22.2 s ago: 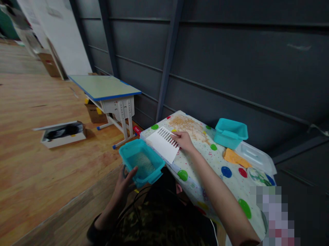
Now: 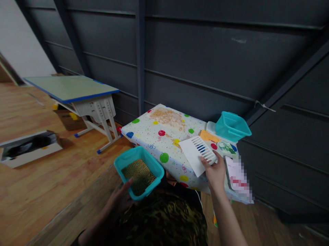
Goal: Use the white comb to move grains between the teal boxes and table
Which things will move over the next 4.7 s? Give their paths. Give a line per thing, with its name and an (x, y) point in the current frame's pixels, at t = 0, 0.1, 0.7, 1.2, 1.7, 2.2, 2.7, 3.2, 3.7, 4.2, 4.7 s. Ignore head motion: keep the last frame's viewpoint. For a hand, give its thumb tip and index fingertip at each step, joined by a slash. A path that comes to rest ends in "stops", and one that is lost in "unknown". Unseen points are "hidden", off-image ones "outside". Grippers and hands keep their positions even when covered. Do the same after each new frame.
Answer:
white slotted comb: (197, 154) (196, 153) (182, 149) (195, 160) (182, 161) (182, 151) (180, 151) (173, 153) (182, 133) (177, 132) (172, 135)
teal box with yellow grains: (139, 172) (138, 171) (148, 171) (154, 172) (152, 173) (141, 172) (143, 173) (146, 168) stops
left hand: (134, 179)/(133, 175) (135, 178)/(133, 174) (145, 176)/(144, 174) (151, 177)/(151, 173) (150, 178)/(150, 175) (137, 177)/(138, 177) (138, 177)/(138, 177) (142, 172)/(144, 171) stops
right hand: (201, 155)/(211, 150) (199, 155)/(209, 151) (186, 151)/(195, 147) (198, 160)/(207, 156) (188, 161)/(195, 154) (186, 152)/(193, 147) (184, 151)/(192, 147) (179, 153)/(186, 146) (189, 137)/(192, 130) (183, 137)/(184, 130) (178, 139)/(179, 131)

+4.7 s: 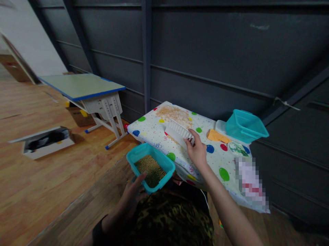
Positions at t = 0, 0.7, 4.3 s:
white slotted comb: (179, 135) (177, 136) (167, 153)
right hand: (185, 139)/(187, 130) (183, 140)/(188, 131) (173, 153)/(180, 145)

